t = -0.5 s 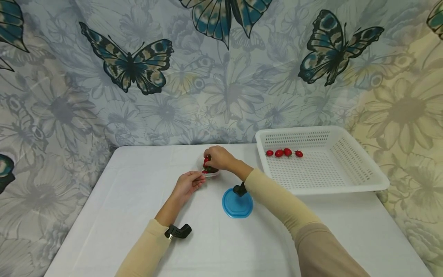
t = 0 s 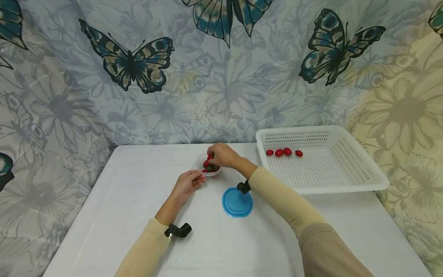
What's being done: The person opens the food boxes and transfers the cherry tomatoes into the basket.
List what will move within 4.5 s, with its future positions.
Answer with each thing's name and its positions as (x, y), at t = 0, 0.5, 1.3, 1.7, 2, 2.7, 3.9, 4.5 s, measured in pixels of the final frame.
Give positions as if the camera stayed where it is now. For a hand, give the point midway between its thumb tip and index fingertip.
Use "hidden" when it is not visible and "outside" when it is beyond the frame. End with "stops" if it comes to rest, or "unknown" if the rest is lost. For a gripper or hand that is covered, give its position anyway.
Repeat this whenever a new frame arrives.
red cherry tomato: (210, 157) (217, 153) (231, 145) (236, 140) (243, 135) (266, 131) hidden hidden
right hand: (214, 159) (221, 155) (236, 148) (241, 142) (248, 138) (272, 133) (274, 158) (275, 162)

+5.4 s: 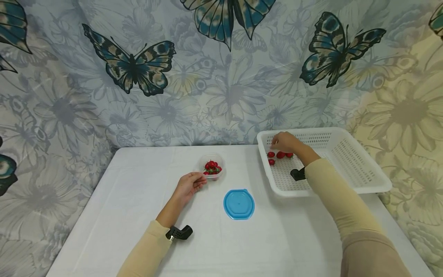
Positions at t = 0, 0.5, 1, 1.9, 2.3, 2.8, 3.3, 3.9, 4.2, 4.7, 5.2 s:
right hand: (278, 147) (273, 135) (264, 133) (237, 138) (227, 145) (217, 155) (214, 162) (214, 166) (213, 167) (212, 165) (217, 160)

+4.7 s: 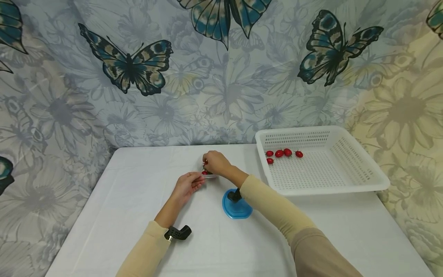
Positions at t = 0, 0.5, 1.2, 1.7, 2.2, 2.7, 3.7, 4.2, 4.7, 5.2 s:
red cherry tomato: hidden (211, 157) (216, 150) (221, 144) (229, 138) (240, 130) (266, 125) (274, 131) (276, 141) (277, 151)
right hand: (211, 165) (216, 160) (220, 154) (225, 147) (234, 140) (245, 133) (271, 128) (278, 135) (281, 145) (282, 154)

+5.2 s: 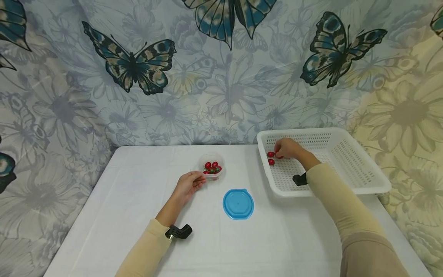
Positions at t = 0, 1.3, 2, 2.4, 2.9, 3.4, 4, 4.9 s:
red cherry tomato: (278, 152) (279, 163) stops
right hand: (283, 155) (285, 159) (282, 149) (271, 142) (251, 142) (233, 150) (224, 160) (221, 170)

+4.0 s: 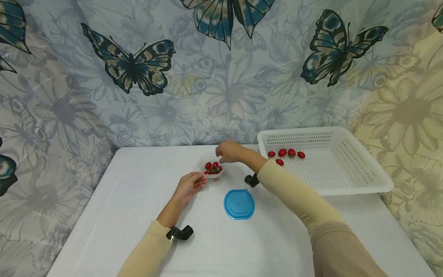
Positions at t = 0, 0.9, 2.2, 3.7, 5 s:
red cherry tomato: (219, 168) hidden hidden (222, 150) (250, 133)
right hand: (224, 160) (222, 170) (217, 167) (227, 155) (256, 137)

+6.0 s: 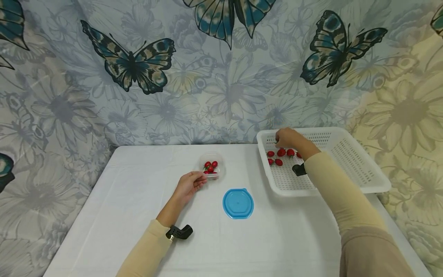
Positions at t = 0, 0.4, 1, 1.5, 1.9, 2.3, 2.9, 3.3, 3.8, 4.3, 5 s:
red cherry tomato: (278, 139) (282, 148) (287, 162) (287, 162) (286, 162) (286, 163) (286, 162) (285, 159) (284, 159) (284, 159) hidden
right hand: (284, 145) (289, 154) (292, 160) (291, 160) (291, 161) (291, 161) (291, 162) (288, 155) (276, 139) (255, 138) (230, 143)

